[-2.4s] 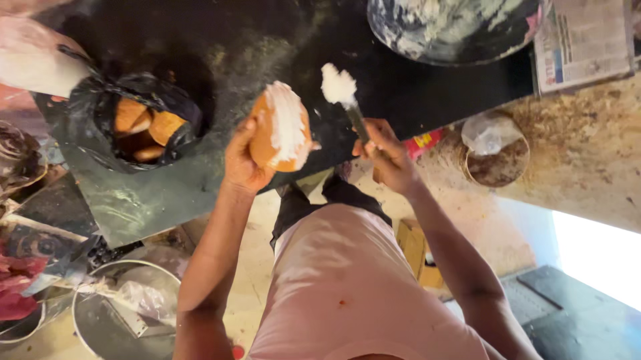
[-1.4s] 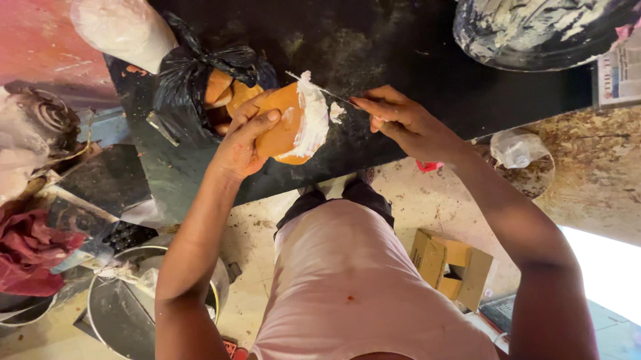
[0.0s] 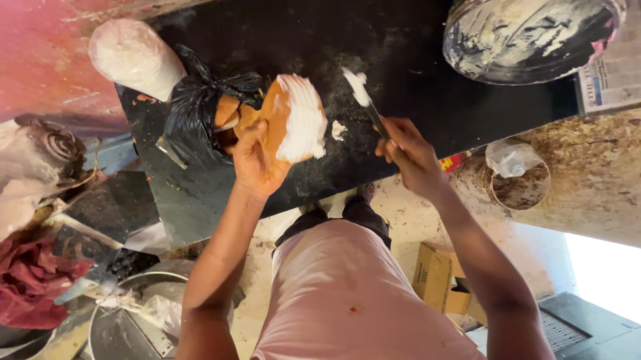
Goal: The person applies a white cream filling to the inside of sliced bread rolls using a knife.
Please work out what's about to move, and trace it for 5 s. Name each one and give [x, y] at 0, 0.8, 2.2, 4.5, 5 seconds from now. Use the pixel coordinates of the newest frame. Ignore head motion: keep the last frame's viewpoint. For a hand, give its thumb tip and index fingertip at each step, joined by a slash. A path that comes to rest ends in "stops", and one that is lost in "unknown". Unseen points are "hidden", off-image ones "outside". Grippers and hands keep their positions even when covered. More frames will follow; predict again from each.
long knife with wooden handle: [381, 126] [356, 155] [350, 120] [457, 153] [431, 135]
left hand: [262, 125]/[284, 100] [261, 124]/[271, 106] [272, 132]/[281, 112] [249, 10]/[229, 27] [322, 125]/[319, 102]
right hand: [386, 145]/[379, 118] [363, 166]/[345, 152] [374, 139]/[346, 121] [459, 168]/[455, 146] [433, 147]/[431, 125]

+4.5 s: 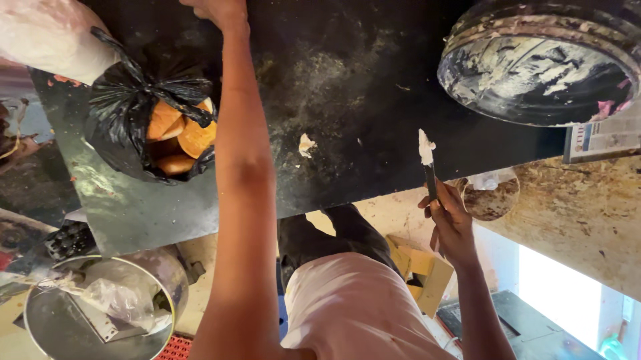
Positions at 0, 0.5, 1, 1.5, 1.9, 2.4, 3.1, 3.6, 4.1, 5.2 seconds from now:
bread roll with cream: [164, 121] [164, 121] [166, 97] [172, 100] [187, 174] [324, 167] [336, 177] [350, 171] [361, 172] [367, 147]
long knife with wooden handle: [432, 186] [407, 166] [387, 153] [462, 148] [466, 116] stops
left hand: outside [282, 139]/[279, 117] [173, 111]/[151, 92] [149, 116]/[141, 105] [185, 162]/[205, 142] [296, 184]/[307, 157] [320, 178]/[312, 139] [344, 174]/[336, 128] [340, 163]/[346, 125] [344, 155]/[350, 125]
right hand: [432, 205]/[431, 179] [406, 183]/[408, 158] [385, 169]/[385, 142] [496, 128]/[485, 122] [286, 196]/[285, 148] [353, 167]/[361, 139] [345, 178]/[347, 156] [368, 168]/[355, 149] [374, 143]/[377, 120] [359, 165]/[406, 115]

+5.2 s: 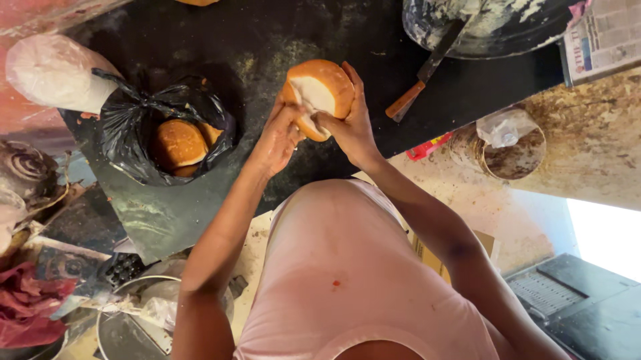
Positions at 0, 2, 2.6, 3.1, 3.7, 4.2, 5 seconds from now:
bread roll with cream: [317, 98] [317, 86] [308, 91] [275, 76] [290, 76] [245, 72] [251, 90]
long knife with wooden handle: [428, 69] hidden [362, 124] [362, 143] [332, 136] [360, 143] [355, 160]
left hand: [300, 110]/[302, 86] [315, 80]/[284, 58] [302, 91]/[276, 66] [262, 81]/[240, 51] [277, 81]/[260, 44] [230, 76]/[210, 45] [238, 93]/[219, 60]

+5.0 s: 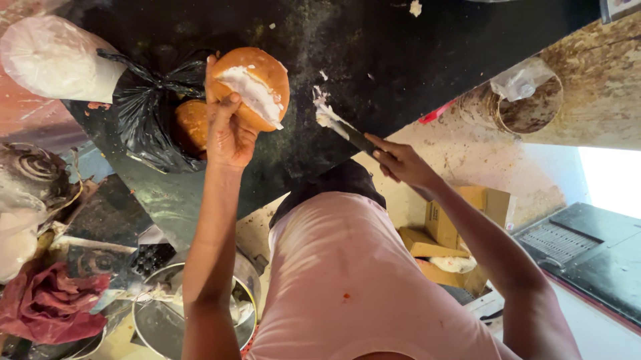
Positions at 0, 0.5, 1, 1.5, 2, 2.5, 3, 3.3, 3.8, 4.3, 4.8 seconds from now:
bread roll with cream: [250, 89] [269, 83] [288, 79] [295, 90] [321, 83] [315, 73] [312, 65] [322, 70] [324, 74] [307, 112] [293, 110]
long knife with wooden handle: [367, 146] [345, 130] [347, 120] [401, 142] [437, 121] [477, 57] [461, 66] [450, 72] [433, 80] [389, 86] [382, 70]
left hand: [238, 97]/[212, 57] [244, 89]/[231, 58] [268, 85]/[249, 41] [244, 98]/[255, 52] [301, 80]/[308, 61] [296, 65]/[305, 59] [288, 55]/[301, 43] [300, 61]/[312, 48] [298, 61]/[311, 50] [291, 100]/[307, 78] [277, 102]/[290, 73]
right hand: [376, 152]/[366, 133] [371, 155]/[345, 135] [364, 127]/[353, 108] [413, 148]/[403, 133] [436, 130]/[433, 125] [473, 59]/[486, 42] unknown

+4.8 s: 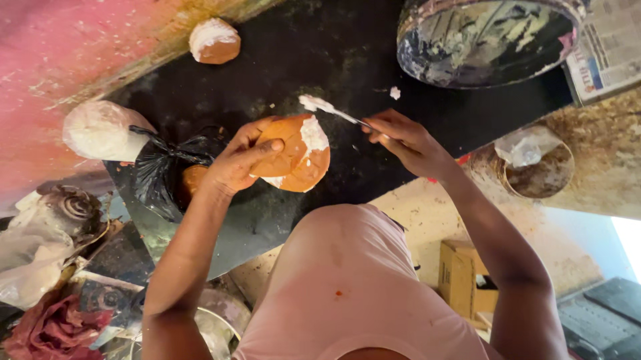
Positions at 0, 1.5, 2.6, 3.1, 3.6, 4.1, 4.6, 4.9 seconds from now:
bread roll with cream: [291, 152] [269, 116] [304, 137] [304, 165] [286, 191] [279, 194] [284, 181] [282, 163]
long knife with wooden handle: [367, 125] [358, 166] [459, 112] [368, 164] [366, 159] [349, 169] [357, 172] [352, 168]
left hand: [278, 144]/[292, 124] [260, 118]/[260, 101] [282, 133]/[294, 115] [287, 157]/[305, 136] [275, 188]/[291, 161] [272, 188]/[286, 165] [277, 168]/[288, 156] [265, 158]/[276, 141]
right hand: [380, 141]/[365, 124] [370, 181]/[337, 164] [461, 109]/[458, 92] [372, 167]/[355, 155] [379, 173]/[361, 154] [367, 179]/[343, 165] [376, 185]/[350, 171] [369, 182]/[343, 166]

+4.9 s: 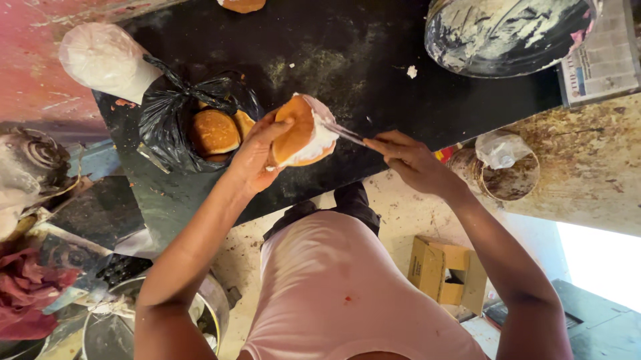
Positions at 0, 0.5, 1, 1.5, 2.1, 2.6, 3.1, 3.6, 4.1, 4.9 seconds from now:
bread roll with cream: [303, 131] [281, 105] [281, 104] [279, 141] [284, 134] [276, 119] [270, 119] [274, 134] [265, 113] [274, 91]
long knife with wooden handle: [373, 145] [372, 156] [376, 121] [381, 124] [361, 123] [367, 144] [370, 134] [349, 114] [362, 149] [363, 148]
left hand: [289, 122]/[298, 107] [275, 107]/[270, 82] [255, 108]/[268, 88] [259, 137]/[277, 109] [268, 127]/[277, 104] [258, 113]/[264, 102] [247, 113]/[261, 93] [256, 123]/[264, 106] [241, 105]/[245, 95] [251, 90]/[251, 71]
right hand: [387, 161]/[365, 143] [372, 169]/[344, 150] [385, 145]/[375, 121] [382, 136]/[359, 121] [365, 136]/[342, 120] [365, 160]/[341, 141] [381, 148]/[359, 127] [362, 129]/[337, 112] [365, 160]/[332, 145] [372, 158]/[351, 145]

